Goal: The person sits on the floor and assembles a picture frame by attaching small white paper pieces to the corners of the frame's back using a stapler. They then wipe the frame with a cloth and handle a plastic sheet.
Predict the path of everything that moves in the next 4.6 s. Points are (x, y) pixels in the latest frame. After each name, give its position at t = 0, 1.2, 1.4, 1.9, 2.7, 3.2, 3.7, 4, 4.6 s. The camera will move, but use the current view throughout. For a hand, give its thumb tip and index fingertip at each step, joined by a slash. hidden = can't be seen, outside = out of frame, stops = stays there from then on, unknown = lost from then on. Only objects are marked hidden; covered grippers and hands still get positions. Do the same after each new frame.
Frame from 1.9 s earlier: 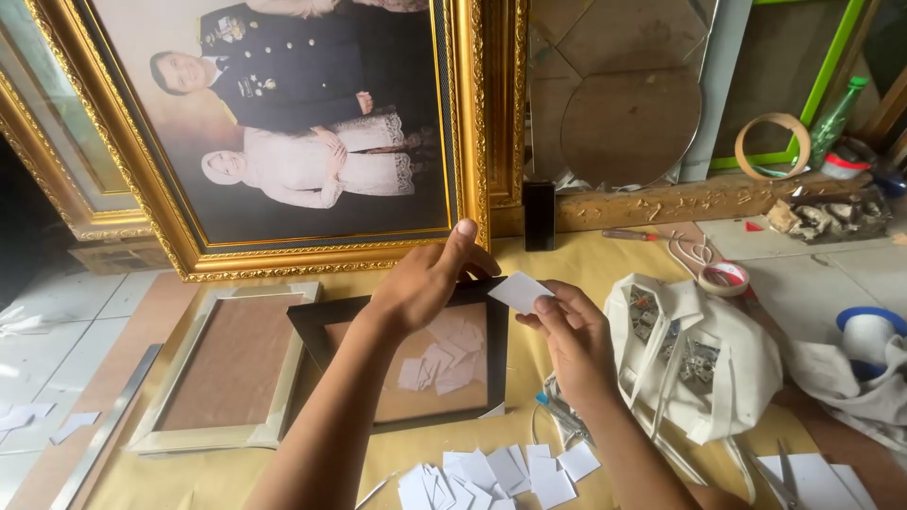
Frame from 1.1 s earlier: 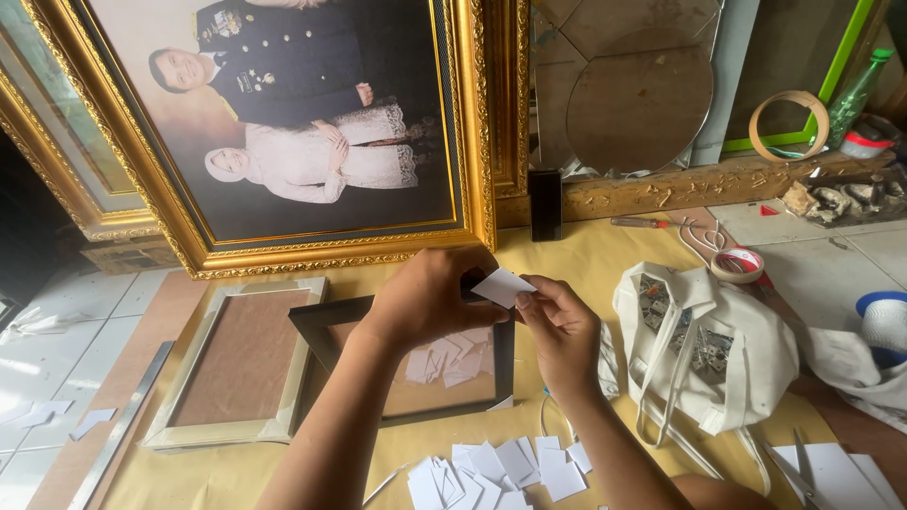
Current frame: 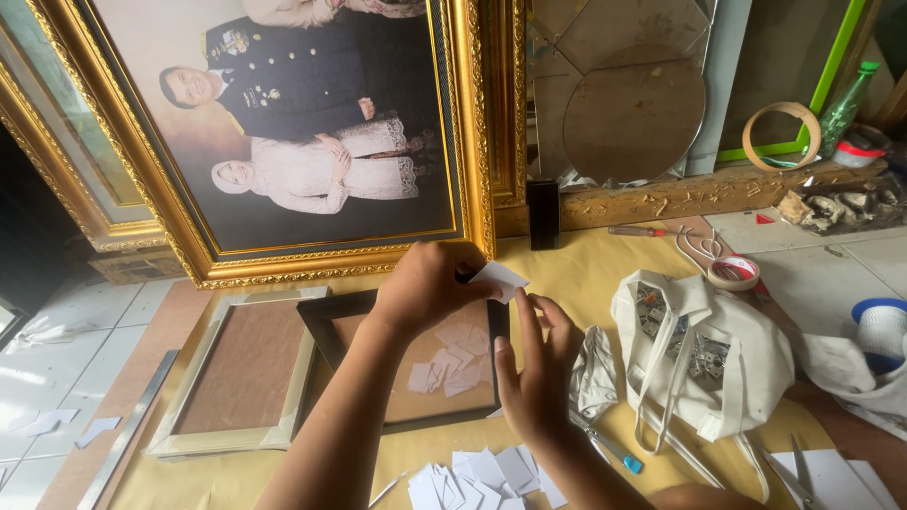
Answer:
black picture frame: (415, 363) (416, 373) (415, 382) (381, 442) outside outside (360, 450) (405, 397) (402, 357)
blue and metal stapler: (607, 445) (607, 445) (578, 438) (574, 455) outside outside outside (576, 409) (523, 327)
small white paper piece: (499, 280) (500, 302) (504, 315) (536, 416) outside outside (509, 450) (497, 340) (494, 300)
left hand: (494, 289)/(481, 278) (504, 310)/(503, 296) (508, 323)/(507, 309) (530, 433)/(514, 409) outside outside (510, 454)/(500, 433) (500, 349)/(498, 320) (483, 300)/(475, 294)
right hand: (503, 342)/(519, 295) (523, 316)/(527, 282) (548, 399)/(553, 379) (555, 382)/(547, 346) outside/(541, 491) outside (525, 466)/(518, 387) (530, 335)/(527, 309) (509, 307)/(504, 302)

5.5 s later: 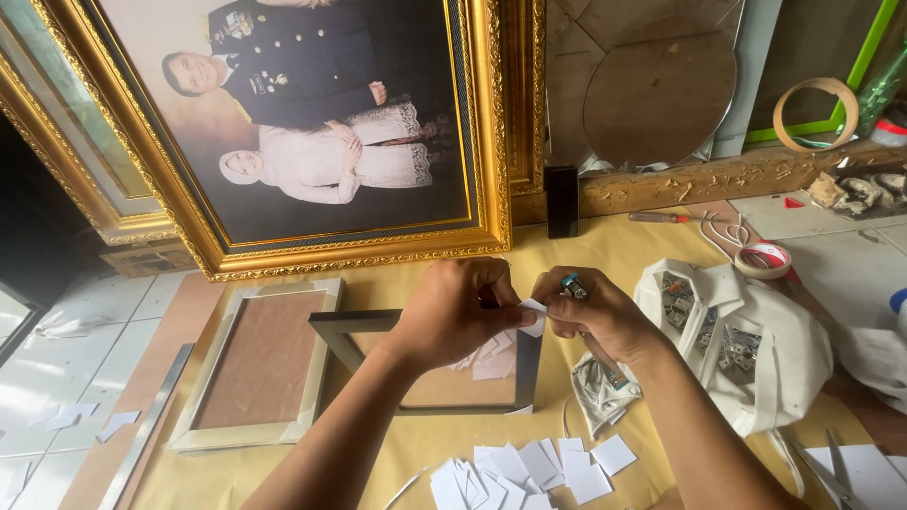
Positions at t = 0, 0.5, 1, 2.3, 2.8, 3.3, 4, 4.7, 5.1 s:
black picture frame: (437, 366) (441, 370) (444, 363) (406, 374) (399, 392) (381, 443) (385, 449) (377, 451) (375, 451)
blue and metal stapler: (588, 326) (589, 347) (576, 349) (576, 325) (554, 353) (529, 428) (495, 462) (497, 469) (500, 462)
small white paper piece: (531, 317) (527, 313) (524, 305) (528, 324) (522, 383) (524, 457) (498, 489) (495, 489) (497, 481)
left hand: (525, 316)/(510, 312) (527, 310)/(507, 306) (524, 304)/(512, 292) (514, 321)/(518, 316) (514, 379)/(519, 370) (504, 456)/(515, 439) (450, 490)/(484, 474) (462, 485)/(487, 444) (474, 479)/(493, 440)
right hand: (542, 306)/(536, 305) (541, 304)/(546, 307) (540, 297)/(542, 299) (523, 326)/(524, 309) (530, 390)/(520, 341) (520, 460)/(493, 408) (484, 497)/(461, 453) (500, 506)/(486, 455) (496, 479)/(483, 458)

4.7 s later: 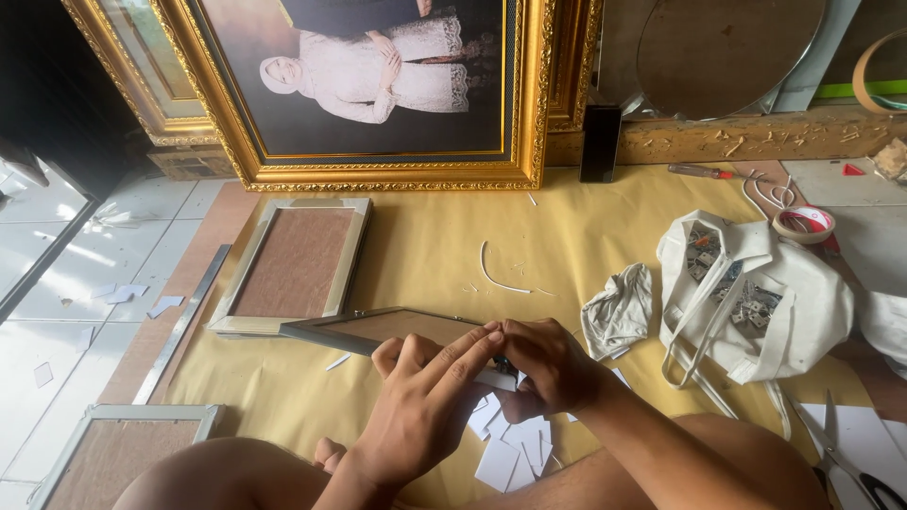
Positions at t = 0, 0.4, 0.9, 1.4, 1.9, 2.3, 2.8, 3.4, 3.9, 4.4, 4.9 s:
black picture frame: (394, 331) (392, 331) (434, 287) (464, 240) (444, 260) (439, 267) (436, 267) (437, 267) (442, 267) (429, 267) (441, 262)
blue and metal stapler: (502, 364) (505, 359) (560, 302) (639, 242) (565, 281) (557, 299) (485, 369) (478, 385) (523, 351) (598, 247) (582, 242)
small white paper piece: (497, 378) (501, 371) (509, 266) (601, 232) (530, 302) (521, 302) (517, 306) (521, 306) (530, 307) (534, 303) (538, 295)
small white paper piece: hidden hidden hidden hidden hidden hidden hidden hidden (502, 381) (547, 234) (535, 223)
left hand: (468, 370)/(496, 336) (479, 365)/(502, 332) (350, 313)/(325, 303) (400, 194)/(399, 208) (465, 232)/(442, 232) (474, 241)/(444, 234) (478, 251)/(444, 232) (478, 254)/(443, 233) (479, 255)/(447, 234) (522, 263)/(528, 229) (524, 251)/(529, 221)
right hand: (501, 392)/(492, 354) (500, 372)/(490, 354) (522, 276)/(528, 261) (615, 227)/(616, 224) (540, 281)/(543, 271) (536, 311)/(548, 303) (483, 404)/(485, 381) (490, 410)/(475, 386) (523, 378)/(522, 368) (563, 241)/(568, 234) (550, 232)/(557, 224)

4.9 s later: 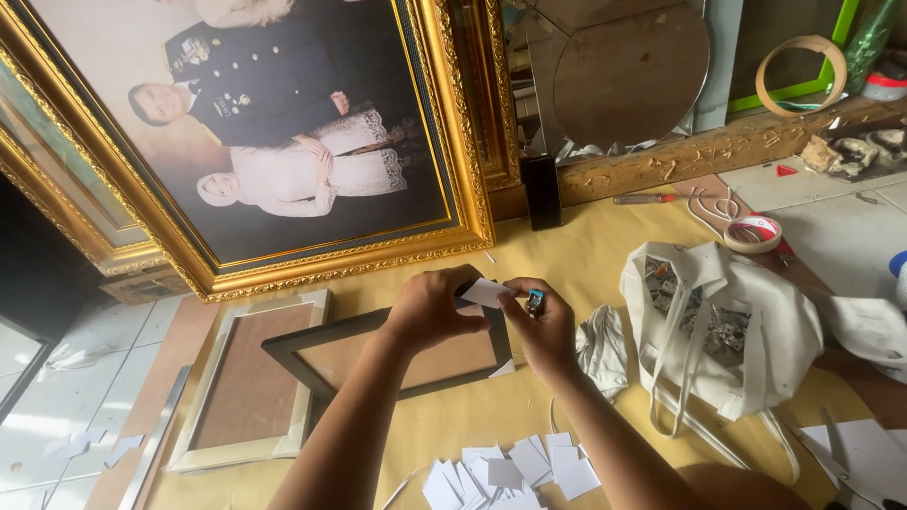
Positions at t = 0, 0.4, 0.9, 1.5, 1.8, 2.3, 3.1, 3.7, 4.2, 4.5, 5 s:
black picture frame: (397, 354) (392, 354) (391, 355) (390, 355) (386, 362) (385, 383) (398, 452) (399, 459) (396, 459) (379, 458) (367, 412)
blue and metal stapler: (536, 303) (535, 305) (543, 319) (503, 333) (528, 318) (554, 367) (537, 423) (542, 444) (536, 443) (532, 442) (550, 379)
small white paper piece: (503, 368) (503, 371) (504, 370) (504, 371) (505, 372) (502, 383) (508, 393) (510, 400) (510, 408) (506, 421) (498, 447)
small white paper piece: (486, 293) (488, 293) (492, 292) (489, 289) (490, 299) (496, 330) (542, 460) (543, 474) (539, 479) (540, 473) (496, 389)
left hand: (479, 326)/(479, 292) (486, 312)/(479, 291) (484, 302)/(478, 290) (493, 296)/(471, 305) (494, 310)/(485, 301) (504, 335)/(502, 327) (513, 455)/(530, 442) (513, 464)/(534, 448) (514, 472)/(528, 460) (518, 474)/(508, 464) (502, 399)/(495, 367)
right hand: (502, 299)/(508, 289) (503, 303)/(510, 290) (525, 308)/(529, 300) (500, 341)/(508, 290) (504, 314)/(508, 297) (526, 339)/(533, 308) (543, 452)/(527, 411) (536, 462)/(528, 428) (531, 468)/(523, 440) (527, 463)/(511, 423) (517, 396)/(514, 376)

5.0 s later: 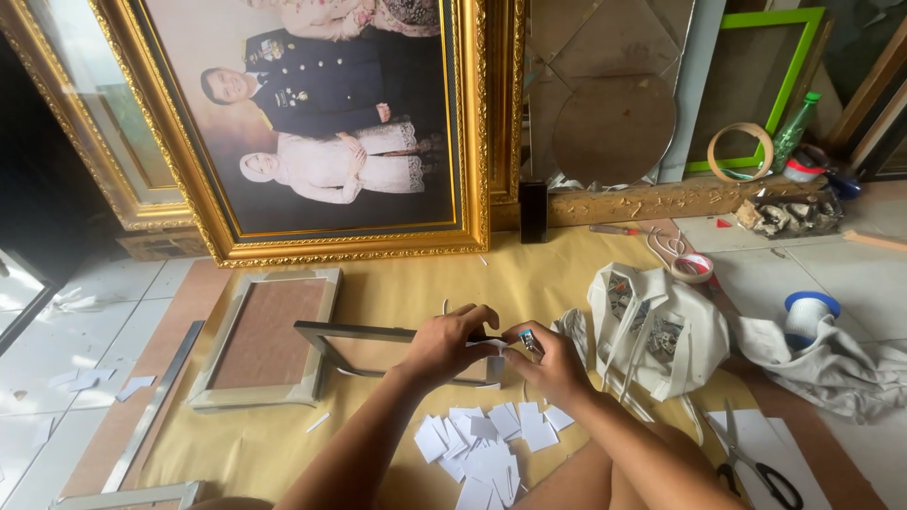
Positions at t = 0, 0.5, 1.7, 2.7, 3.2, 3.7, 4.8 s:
black picture frame: (394, 351) (404, 330) (401, 328) (404, 335) (396, 329) (394, 331) (375, 378)
blue and metal stapler: (531, 343) (529, 304) (519, 285) (508, 328) (507, 321) (514, 317) (487, 381)
small white paper piece: (490, 385) (486, 368) (481, 366) (478, 367) (478, 366) (482, 369) hidden
small white paper piece: (492, 346) (496, 315) (494, 311) (486, 325) (490, 319) (493, 319) (495, 398)
left hand: (497, 352)/(494, 328) (490, 315)/(483, 312) (493, 306)/(485, 302) (487, 322)/(487, 309) (483, 315)/(484, 308) (481, 313)/(484, 315) (463, 405)/(479, 387)
right hand: (506, 354)/(505, 339) (507, 304)/(503, 302) (501, 301)/(501, 300) (497, 322)/(492, 311) (494, 316)/(494, 306) (494, 319)/(494, 307) (494, 406)/(475, 374)

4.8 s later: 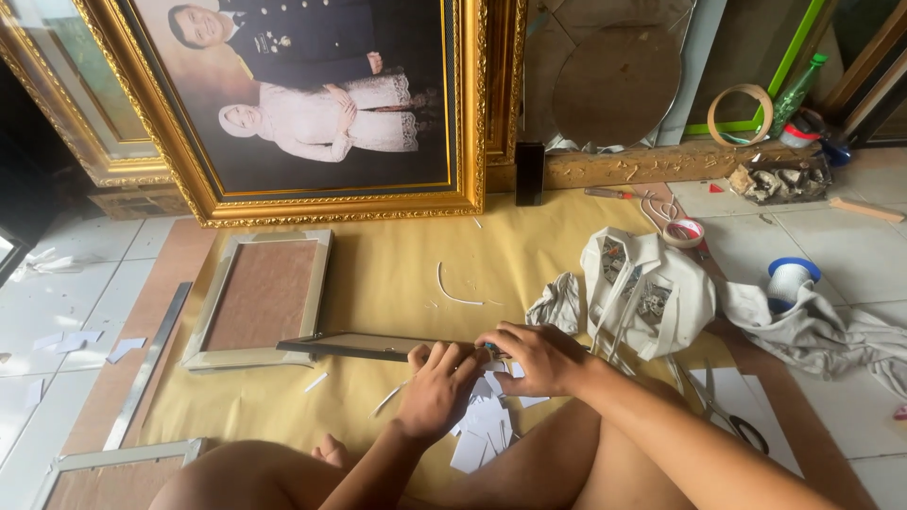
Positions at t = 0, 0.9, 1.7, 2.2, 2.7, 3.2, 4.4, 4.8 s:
black picture frame: (380, 348) (388, 354) (416, 303) (430, 287) (439, 276) (429, 288) (429, 289) (427, 279)
blue and metal stapler: (492, 351) (490, 360) (521, 280) (552, 269) (579, 291) (472, 346) (528, 295) (522, 289)
small white paper piece: (499, 367) (497, 376) (493, 283) (527, 270) (341, 252) (340, 254) (340, 251) (338, 247)
small white paper piece: hidden hidden hidden hidden hidden hidden (499, 250) (512, 234)
left hand: (467, 374)/(483, 356) (473, 380)/(484, 348) (370, 274)/(331, 243) (338, 262)/(341, 248) (451, 230)/(453, 223) (453, 259)/(447, 239) (466, 264)/(469, 228) (478, 187)/(485, 216)
right hand: (497, 374)/(480, 344) (487, 391)/(493, 360) (503, 285)/(495, 274) (535, 270)/(531, 260) (562, 298)/(561, 287) (471, 356)/(476, 355) (510, 258)/(510, 252) (521, 248)/(528, 255)

